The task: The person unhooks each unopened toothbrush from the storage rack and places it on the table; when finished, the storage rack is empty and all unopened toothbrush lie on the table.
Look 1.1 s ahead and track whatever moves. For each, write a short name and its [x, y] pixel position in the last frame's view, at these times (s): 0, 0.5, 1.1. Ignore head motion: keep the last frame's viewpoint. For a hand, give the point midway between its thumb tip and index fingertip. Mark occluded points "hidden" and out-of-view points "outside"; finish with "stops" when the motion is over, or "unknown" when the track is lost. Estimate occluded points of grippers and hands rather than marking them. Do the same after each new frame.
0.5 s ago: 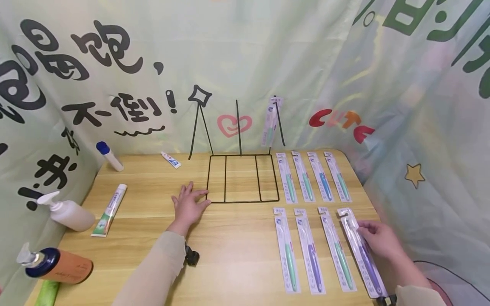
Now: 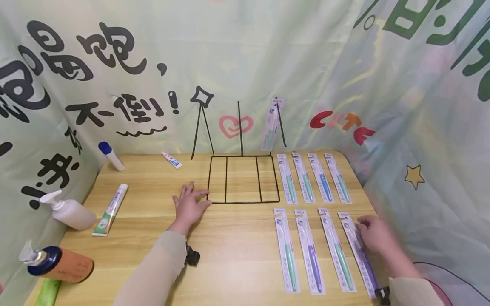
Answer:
right hand: [365, 221] [313, 146] [281, 122]

